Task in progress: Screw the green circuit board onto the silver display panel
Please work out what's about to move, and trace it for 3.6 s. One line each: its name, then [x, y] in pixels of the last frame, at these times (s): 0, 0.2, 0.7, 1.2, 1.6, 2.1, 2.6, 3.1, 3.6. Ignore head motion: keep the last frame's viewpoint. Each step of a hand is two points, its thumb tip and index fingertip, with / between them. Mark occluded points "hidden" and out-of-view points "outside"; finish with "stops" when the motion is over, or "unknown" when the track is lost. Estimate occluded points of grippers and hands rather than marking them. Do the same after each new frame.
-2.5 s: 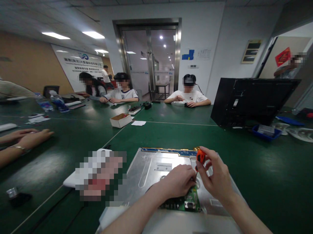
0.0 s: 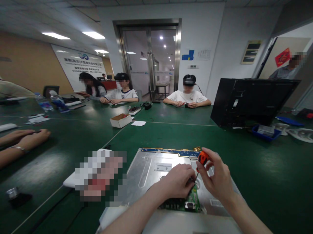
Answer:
orange-handled screwdriver: [201, 162] [200, 163] [201, 163] [203, 163] [204, 163] [206, 161] [207, 160] [219, 166] [216, 168]
left hand: [192, 185]/[196, 182] [192, 184]/[197, 182] [191, 184]/[197, 183] [191, 184]/[196, 183] [190, 185]/[195, 182] [171, 158]/[175, 158] [164, 169]/[164, 170] [169, 176]/[172, 179] [197, 206]/[199, 209]
right hand: [199, 163]/[201, 151] [199, 163]/[201, 150] [197, 163]/[201, 151] [198, 163]/[204, 152] [199, 163]/[206, 152] [201, 160]/[206, 150] [203, 158]/[208, 147] [215, 161]/[221, 151] [212, 164]/[217, 154]

